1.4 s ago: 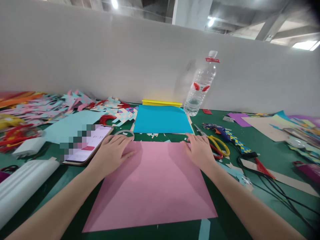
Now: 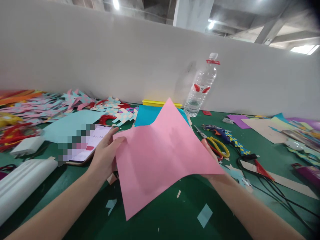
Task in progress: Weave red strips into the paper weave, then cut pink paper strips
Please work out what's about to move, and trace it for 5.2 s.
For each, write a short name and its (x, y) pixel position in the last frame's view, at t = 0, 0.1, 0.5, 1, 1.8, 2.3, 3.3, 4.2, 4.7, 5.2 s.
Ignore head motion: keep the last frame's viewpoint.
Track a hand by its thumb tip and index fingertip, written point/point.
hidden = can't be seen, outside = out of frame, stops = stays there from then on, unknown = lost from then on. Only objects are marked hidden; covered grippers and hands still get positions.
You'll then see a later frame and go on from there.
pink paper sheet: (162, 152) (162, 155) (156, 171) (159, 162) (164, 146) (166, 143) (167, 139) (158, 132) (159, 133) (171, 132)
left hand: (127, 137)/(121, 130) (130, 140)/(128, 136) (139, 138)/(148, 141) (149, 151)/(149, 143) (141, 141)/(148, 146) (150, 160)/(153, 160) (145, 150)/(148, 148) (129, 135)/(133, 134) (158, 172)/(155, 172) (155, 156)/(150, 170)

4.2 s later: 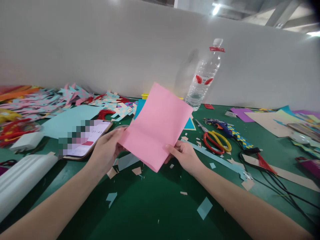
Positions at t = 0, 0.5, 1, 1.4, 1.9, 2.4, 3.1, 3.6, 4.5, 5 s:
pink paper sheet: (158, 127) (159, 128) (171, 126) (173, 127) (179, 124) (176, 124) (172, 124) (169, 124) (180, 124) (179, 125)
left hand: (127, 129)/(131, 129) (157, 166)/(154, 167) (154, 151)/(149, 165) (153, 149)/(149, 160) (151, 144)/(150, 145) (153, 145)/(152, 147) (143, 137)/(146, 143) (153, 147)/(150, 153) unknown
right hand: (168, 146)/(163, 148) (161, 146)/(160, 155) (155, 148)/(155, 165) (154, 147)/(154, 162) (161, 144)/(163, 158) (162, 143)/(164, 157) (161, 141)/(159, 148) (158, 144)/(157, 154) (179, 135)/(182, 147) (179, 136)/(182, 150)

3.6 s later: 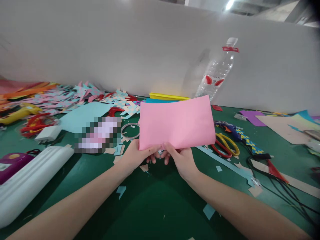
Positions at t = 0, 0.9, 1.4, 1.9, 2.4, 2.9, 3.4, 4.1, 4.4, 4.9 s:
pink paper sheet: (177, 125) (188, 125) (187, 126) (186, 126) (181, 128) (171, 133) (174, 129) (165, 123) (162, 121) (160, 124)
right hand: (166, 144)/(164, 153) (186, 136)/(188, 148) (187, 137)/(189, 151) (186, 138)/(189, 152) (185, 139)/(186, 153) (179, 145)/(181, 160) (178, 147)/(177, 155) (184, 138)/(184, 148) (187, 136)/(188, 144) (185, 136)/(186, 144)

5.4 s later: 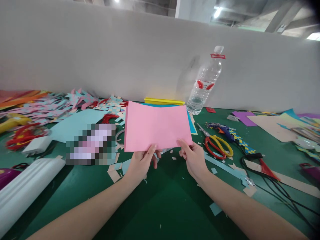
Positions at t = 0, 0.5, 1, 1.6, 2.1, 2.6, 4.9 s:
pink paper sheet: (158, 127) (168, 142) (172, 141) (156, 136) (157, 141) (161, 144) (155, 152)
left hand: (156, 145)/(160, 152) (166, 158)/(165, 172) (166, 158)/(165, 170) (153, 149)/(149, 163) (134, 151)/(125, 170) (130, 156)/(124, 169) (149, 191)/(149, 184)
right hand: (180, 141)/(184, 150) (170, 157)/(169, 171) (168, 156)/(173, 170) (176, 145)/(181, 155) (175, 151)/(181, 158) (185, 155)/(197, 167) (182, 163)/(196, 171)

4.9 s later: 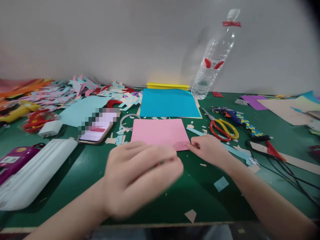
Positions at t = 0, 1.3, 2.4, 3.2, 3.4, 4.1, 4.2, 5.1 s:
pink paper sheet: (159, 133) (159, 131) (158, 131) (167, 121) (185, 107) (169, 152) (169, 152) (168, 160)
left hand: (155, 161)/(155, 158) (163, 146)/(163, 147) (162, 142)/(162, 143) (127, 117)/(129, 113) (123, 112)/(128, 106) (152, 134)/(154, 126) (153, 135)/(155, 127) (150, 130)/(153, 131)
right hand: (186, 143)/(200, 150) (170, 145)/(167, 146) (169, 145)/(164, 146) (191, 125)/(187, 127) (213, 111)/(210, 113) (182, 128)/(178, 130) (182, 129)/(179, 131) (177, 136)/(179, 141)

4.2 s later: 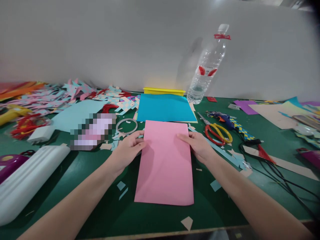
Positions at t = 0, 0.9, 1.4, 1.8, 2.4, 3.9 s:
pink paper sheet: (166, 158) (164, 166) (165, 167) (165, 167) (158, 165) (157, 166)
left hand: (149, 141)/(151, 133) (146, 136)/(149, 137) (146, 136)/(149, 138) (146, 136)/(149, 141) (141, 133)/(143, 132) (143, 133)/(140, 141)
right hand: (177, 134)/(175, 136) (173, 141)/(175, 146) (173, 140)/(175, 146) (174, 140)/(174, 146) (177, 138)/(172, 134) (178, 135)/(176, 134)

